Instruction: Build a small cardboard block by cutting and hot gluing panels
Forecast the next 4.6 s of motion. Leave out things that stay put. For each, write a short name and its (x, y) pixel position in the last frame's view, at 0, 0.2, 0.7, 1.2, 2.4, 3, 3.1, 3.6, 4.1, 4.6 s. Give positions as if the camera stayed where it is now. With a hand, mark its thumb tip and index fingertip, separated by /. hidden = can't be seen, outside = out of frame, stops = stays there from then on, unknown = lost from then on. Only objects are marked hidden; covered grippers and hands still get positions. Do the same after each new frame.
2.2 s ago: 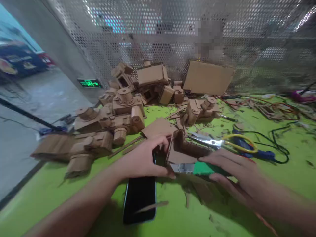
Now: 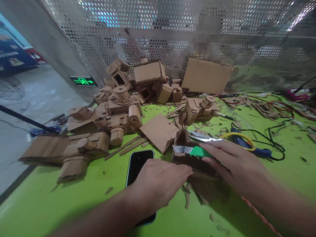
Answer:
small open cardboard box: (194, 158) (193, 158) (193, 158) (193, 155) (193, 155) (193, 156) (194, 156) (194, 154) (191, 153) (187, 137)
green utility knife: (199, 152) (199, 153) (197, 153) (198, 159) (197, 158) (197, 156) (198, 156) (200, 156) (198, 159) (222, 162)
left hand: (188, 176)/(192, 174) (188, 176)/(191, 172) (186, 175)/(191, 172) (184, 179)/(191, 169) (184, 178)/(191, 169) (184, 178)/(190, 169) (184, 174)/(189, 169) (181, 178)/(180, 119) (188, 179)/(186, 130) (189, 157)/(170, 120)
right hand: (206, 157)/(200, 146) (207, 158)/(200, 147) (205, 158)/(198, 148) (206, 162)/(197, 153) (207, 161)/(197, 151) (205, 158)/(197, 150) (207, 158)/(198, 150) (207, 156)/(198, 150) (205, 159)/(195, 152) (231, 176)/(222, 159)

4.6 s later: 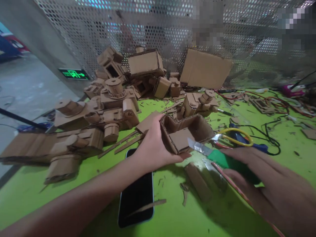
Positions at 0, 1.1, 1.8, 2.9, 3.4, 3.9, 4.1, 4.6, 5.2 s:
small open cardboard box: (186, 134) (177, 128) (175, 126) (182, 136) (185, 145) (170, 138) (164, 136) (173, 143) (176, 136)
green utility knife: (221, 159) (235, 146) (241, 141) (241, 143) (238, 140) (220, 153) (211, 149) (212, 138) (214, 135)
left hand: (187, 154)/(168, 116) (179, 145)/(159, 108) (174, 145)/(158, 104) (172, 158)/(169, 108) (171, 166)/(175, 112) unknown
right hand: (230, 173)/(222, 155) (239, 154)/(232, 142) (251, 148)/(240, 139) (247, 152)/(239, 142) (245, 148)/(236, 139) (226, 163)/(217, 148) (216, 158)/(208, 144) (214, 147)/(210, 136) (217, 143)/(215, 131)

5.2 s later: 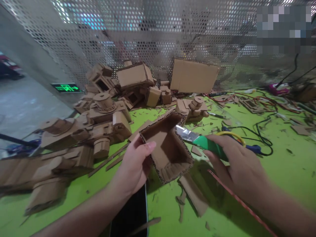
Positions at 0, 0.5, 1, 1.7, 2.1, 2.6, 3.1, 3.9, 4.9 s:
small open cardboard box: (166, 147) (169, 149) (166, 156) (162, 159) (163, 161) (159, 165) (158, 180) (163, 197) (164, 203)
green utility knife: (204, 143) (210, 137) (221, 132) (210, 147) (208, 147) (214, 150) (219, 157) (214, 167) (210, 172)
left hand: (158, 140)/(156, 129) (162, 142)/(159, 132) (158, 143)/(158, 130) (170, 143)/(160, 136) (170, 146)/(161, 137) (165, 147)/(163, 137) (160, 161)/(169, 143) (164, 176)/(172, 151) (166, 187)/(175, 164)
right hand: (208, 151)/(205, 138) (211, 149)/(209, 136) (222, 141)/(220, 132) (216, 154)/(209, 144) (215, 152)/(209, 143) (221, 155)/(213, 146) (225, 161)/(215, 153) (222, 168)/(209, 160) (216, 173)/(204, 163)

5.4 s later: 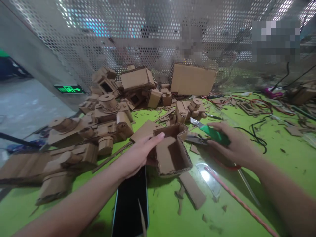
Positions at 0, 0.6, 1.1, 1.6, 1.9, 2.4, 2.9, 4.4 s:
small open cardboard box: (171, 151) (180, 160) (182, 160) (190, 158) (193, 166) (185, 148) (181, 140) (181, 150)
green utility knife: (211, 132) (211, 134) (199, 127) (199, 127) (199, 127) (199, 127) (199, 127) (209, 135)
left hand: (167, 134)/(169, 143) (159, 143)/(148, 128) (159, 141)/(150, 134) (160, 143)/(168, 122) (163, 152)/(178, 134) (157, 152)/(164, 127) (162, 133)/(168, 129) (166, 148)/(164, 131)
right hand: (209, 140)/(208, 126) (211, 137)/(207, 128) (203, 188)/(190, 168) (220, 160)/(216, 161) (218, 163)/(213, 164) (216, 159)/(200, 124) (205, 144)/(199, 120) (209, 143)/(198, 134)

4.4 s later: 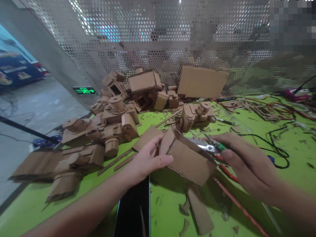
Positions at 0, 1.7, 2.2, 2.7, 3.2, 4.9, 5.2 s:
small open cardboard box: (188, 157) (178, 144) (177, 140) (177, 140) (175, 138) (178, 141) (178, 141)
green utility knife: (221, 146) (233, 126) (231, 134) (225, 134) (224, 131) (240, 121) (244, 121)
left hand: (171, 156)/(170, 136) (172, 162)/(160, 127) (167, 154)/(163, 126) (165, 152)/(164, 126) (166, 150)/(163, 126) (168, 153)/(167, 127) (168, 152)/(165, 127)
right hand: (220, 153)/(206, 142) (231, 130)/(227, 125) (235, 134)/(228, 132) (230, 133)/(232, 137) (232, 133)/(233, 132) (237, 120)/(235, 123) (224, 128)/(228, 133)

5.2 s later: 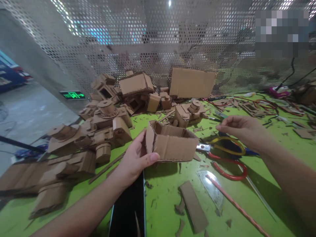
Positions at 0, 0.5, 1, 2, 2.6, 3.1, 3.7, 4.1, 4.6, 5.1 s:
small open cardboard box: (171, 142) (159, 132) (151, 129) (150, 135) (150, 135) (151, 134) (154, 138) (158, 141) (151, 133) (148, 134)
scissors with red and yellow handles: (207, 148) (206, 148) (222, 134) (194, 155) (193, 156) (193, 155) (193, 157) (192, 159) (204, 144) (191, 155)
left hand: (159, 154)/(158, 128) (159, 146)/(144, 126) (157, 141)/(134, 124) (161, 150)/(132, 124) (165, 153)/(132, 123) (166, 152)/(131, 122) (168, 155)/(135, 123) (167, 160)/(138, 125) (162, 148)/(134, 123) (161, 151)/(128, 121)
right hand: (214, 126)/(219, 131) (218, 157)/(212, 146) (221, 159)/(211, 127) (199, 168)/(192, 142) (195, 170)/(192, 151) (193, 171)/(190, 149) (192, 172)/(187, 151) (188, 172)/(190, 160) (199, 161)/(195, 142) (191, 168)/(190, 149)

